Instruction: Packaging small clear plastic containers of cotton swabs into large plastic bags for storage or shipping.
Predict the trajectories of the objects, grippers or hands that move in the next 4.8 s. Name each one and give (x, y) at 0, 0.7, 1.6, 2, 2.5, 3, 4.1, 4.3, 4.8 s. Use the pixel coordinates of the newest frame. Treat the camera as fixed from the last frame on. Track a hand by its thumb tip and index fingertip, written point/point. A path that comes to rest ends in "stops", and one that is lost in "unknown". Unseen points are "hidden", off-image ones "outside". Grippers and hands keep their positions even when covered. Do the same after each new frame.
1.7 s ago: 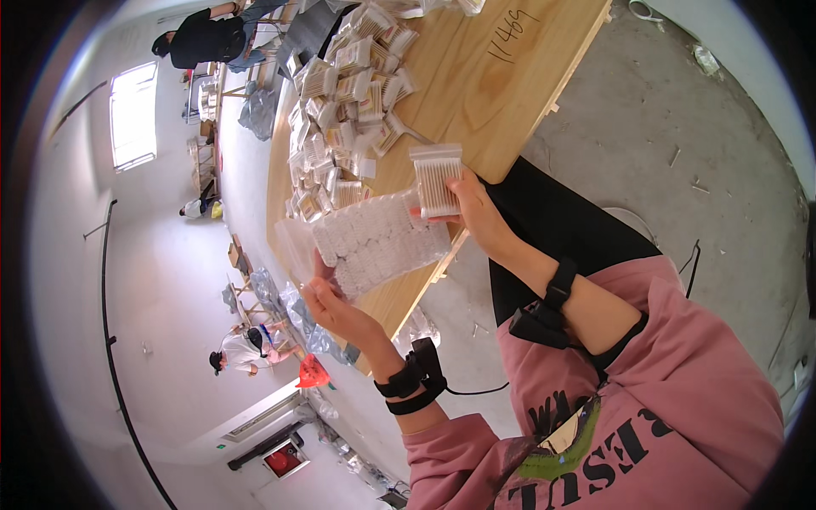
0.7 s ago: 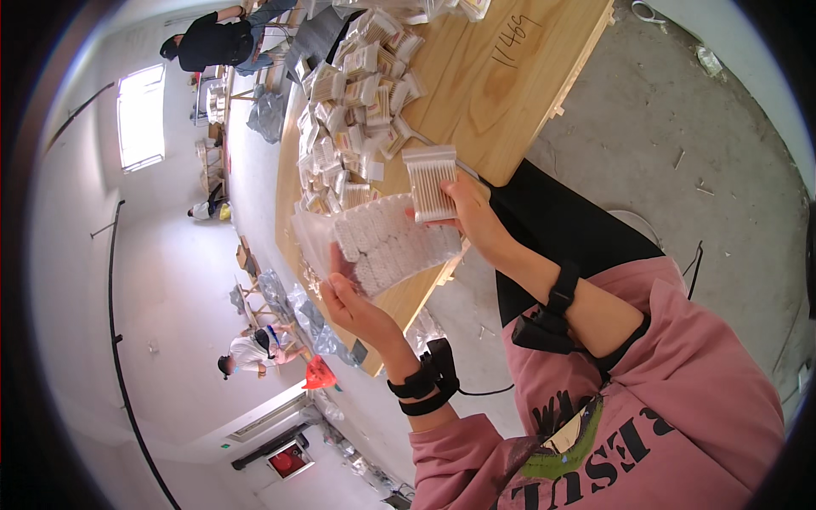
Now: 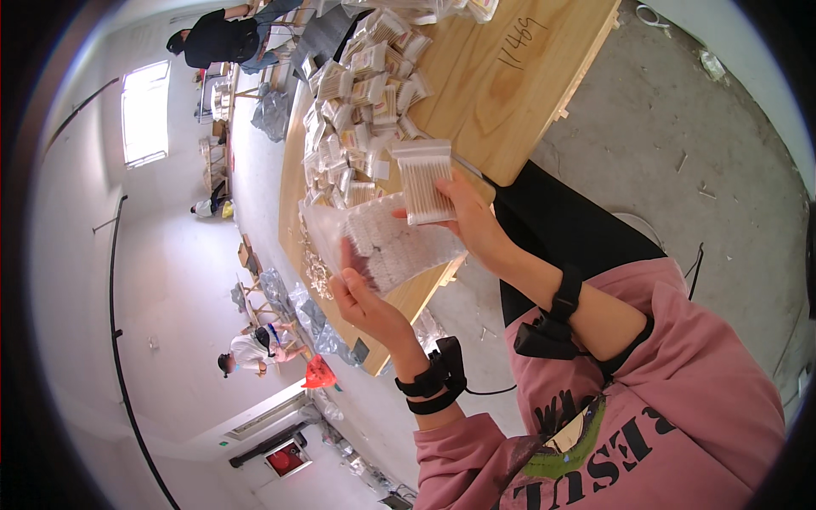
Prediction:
small clear pack of cotton swabs: (426, 184) (480, 167) (471, 198) (462, 197) (451, 206) (445, 208) (425, 219) (426, 219) (415, 221)
left hand: (343, 271)/(354, 253) (334, 269)/(353, 262) (325, 268)/(340, 279) (325, 267)/(340, 274) (326, 268)/(338, 254) (327, 269)/(339, 257) (329, 266)/(347, 272) (329, 266)/(348, 269) (337, 265)/(356, 257)
right hand: (438, 179)/(421, 179) (486, 169)/(465, 169) (479, 196)/(473, 195) (470, 196)/(464, 194) (460, 207)/(451, 202) (456, 206)/(449, 211) (434, 220)/(425, 219) (436, 219)/(421, 214) (427, 223)/(413, 219)

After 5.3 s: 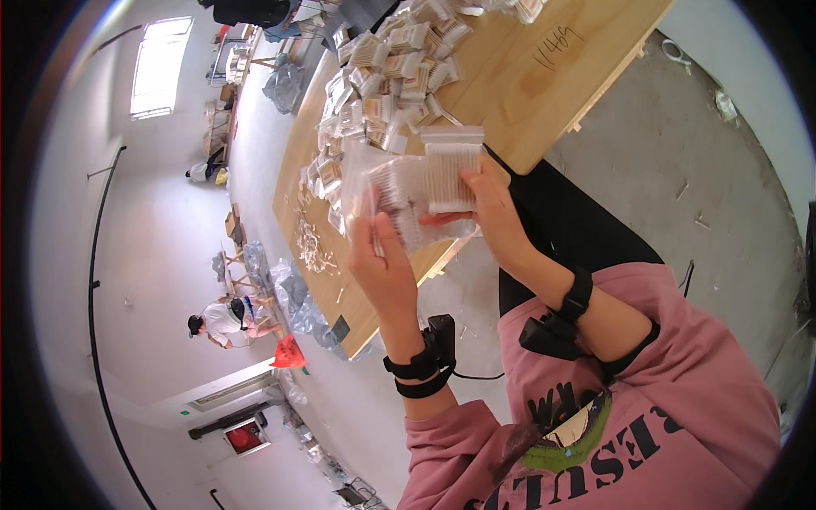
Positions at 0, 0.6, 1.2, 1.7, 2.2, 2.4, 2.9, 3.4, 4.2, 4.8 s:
large clear zip bag of swab packs: (398, 198) (367, 242) (363, 220) (382, 224) (379, 214) (387, 223) (405, 215) (405, 214) (400, 214) (395, 217)
small clear pack of cotton swabs: (451, 170) (353, 186) (358, 210) (380, 224) (389, 224) (390, 217) (411, 202) (410, 198) (391, 192) (385, 193)
left hand: (374, 218)/(380, 210) (407, 268)/(389, 256) (400, 267)/(395, 265) (394, 274)/(389, 272) (375, 267)/(373, 263) (394, 275)/(391, 249) (418, 266)/(407, 222) (420, 267)/(405, 224) (418, 255)/(398, 222) (412, 260)/(396, 227)
right hand: (465, 171)/(449, 167) (391, 181)/(380, 167) (391, 232)/(370, 218) (396, 236)/(393, 217) (403, 238)/(394, 219) (401, 211)/(391, 197) (426, 195)/(414, 183) (431, 193)/(418, 189) (407, 183)/(395, 164) (395, 163)/(371, 139)

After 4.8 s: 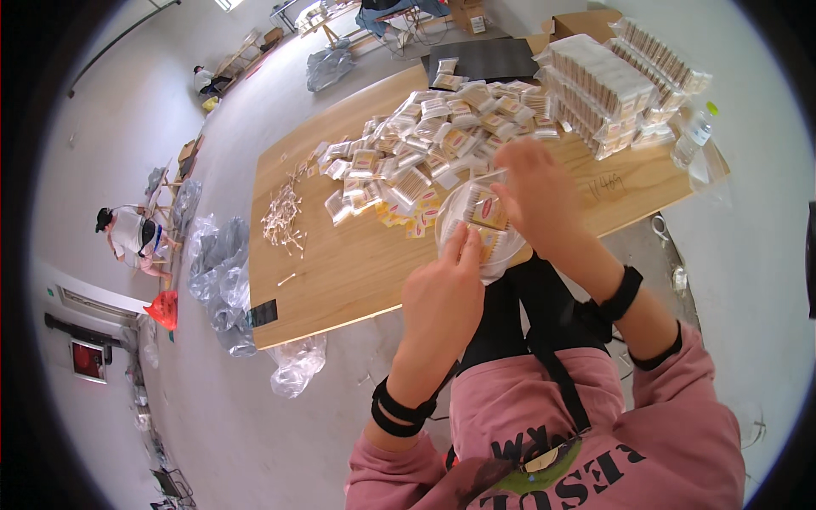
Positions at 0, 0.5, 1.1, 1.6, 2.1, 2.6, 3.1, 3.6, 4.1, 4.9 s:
large clear zip bag of swab packs: (479, 229) (472, 221) (490, 225) (476, 229) (490, 239) (485, 250) (463, 230) (436, 259) (443, 255) (461, 246)
left hand: (469, 272)/(473, 238) (498, 217)/(488, 215) (461, 258)/(423, 213) (455, 236)/(438, 207) (469, 244)/(466, 238) (477, 260)/(473, 243) (430, 213)/(430, 206) (381, 279)/(382, 274) (401, 275)/(403, 272) (408, 264)/(408, 258)
right hand: (497, 191)/(502, 163) (529, 214)/(533, 196) (476, 229)/(476, 213) (509, 218)/(505, 211) (513, 215)/(511, 188) (515, 227)/(512, 219) (530, 209)/(526, 196) (498, 218)/(494, 202) (460, 255)/(461, 210) (429, 286)/(417, 238)

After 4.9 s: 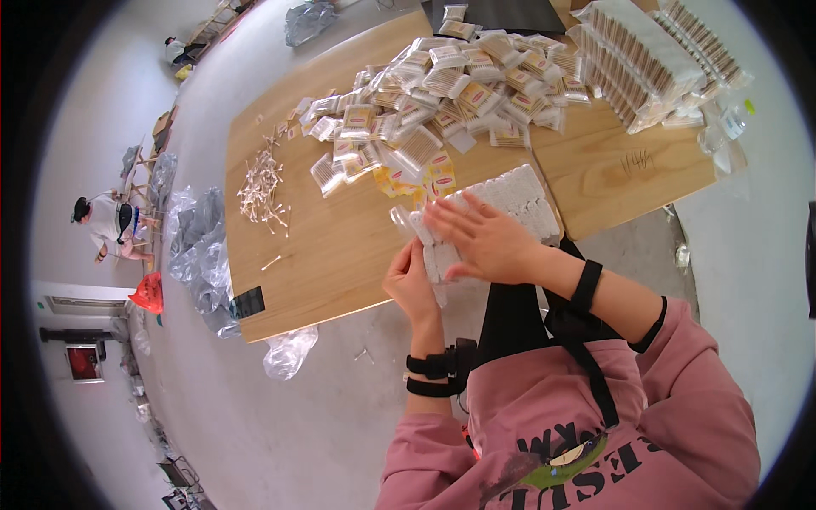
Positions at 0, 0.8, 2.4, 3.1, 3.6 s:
large clear zip bag of swab packs: (482, 223) (486, 214) (538, 191) (536, 199) (534, 202)
left hand: (416, 242)/(415, 235) (425, 228)/(429, 226) (545, 174)/(535, 156) (569, 164)/(557, 159) (577, 179)/(561, 175)
right hand: (447, 274)/(430, 215) (509, 255)/(504, 184) (564, 160)/(558, 154) (565, 162)/(562, 158) (579, 169)/(576, 164)

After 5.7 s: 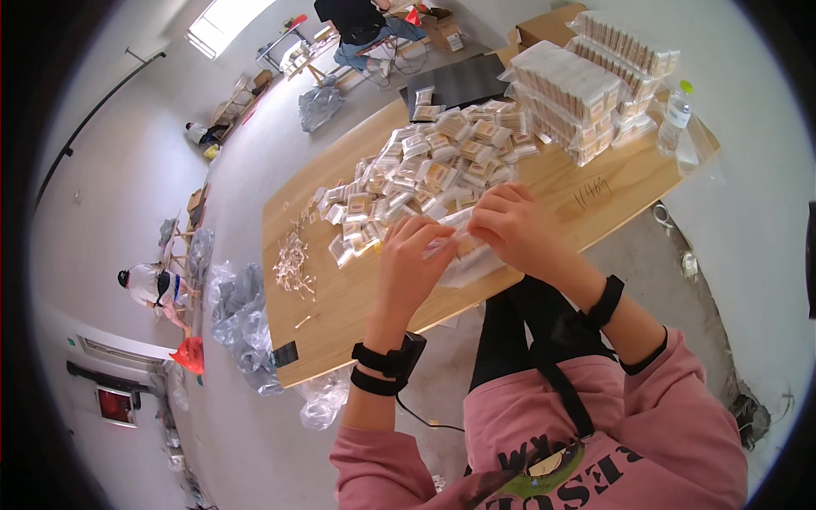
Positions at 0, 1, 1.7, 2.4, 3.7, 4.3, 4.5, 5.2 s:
large clear zip bag of swab packs: (467, 249) (462, 255) (459, 261) (459, 263) (457, 261) (470, 267) (457, 273) (458, 282)
left hand: (454, 246)/(448, 238) (425, 283)/(411, 258) (411, 294)/(409, 288) (454, 255)/(444, 246) (446, 316)/(407, 281) (451, 280)/(423, 254) (467, 285)/(436, 258) (490, 283)/(474, 250)
right hand: (476, 234)/(478, 224) (494, 237)/(496, 234) (494, 231)/(497, 226) (463, 246)/(466, 240) (472, 219)/(475, 216) (503, 233)/(505, 216) (475, 268)/(481, 229) (516, 255)/(518, 247)

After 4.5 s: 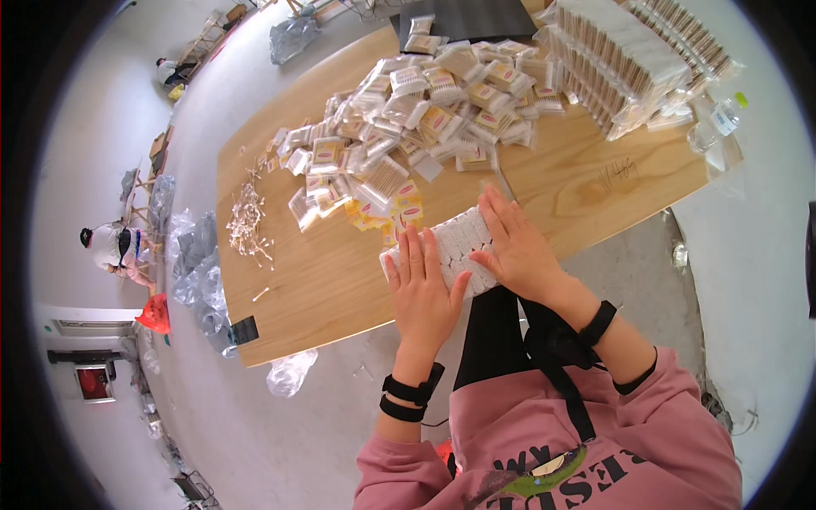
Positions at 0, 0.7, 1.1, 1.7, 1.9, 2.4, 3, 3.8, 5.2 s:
large clear zip bag of swab packs: (453, 252) (453, 262) (442, 248) (438, 243) (442, 245) (447, 258) (457, 264) (467, 268) (473, 252)
left hand: (464, 268)/(426, 231) (493, 270)/(477, 225) (419, 218)/(377, 172) (391, 237)/(353, 199) (425, 254)/(412, 224) (417, 255)/(401, 247) (436, 272)/(414, 261) (446, 237)/(430, 239) (418, 251)/(414, 234)
right hand: (476, 248)/(488, 198) (525, 234)/(525, 221) (486, 220)/(487, 213) (457, 209)/(459, 199) (457, 213)/(453, 197) (457, 232)/(467, 221) (462, 265)/(470, 231) (475, 238)/(482, 221) (496, 221)/(498, 212)

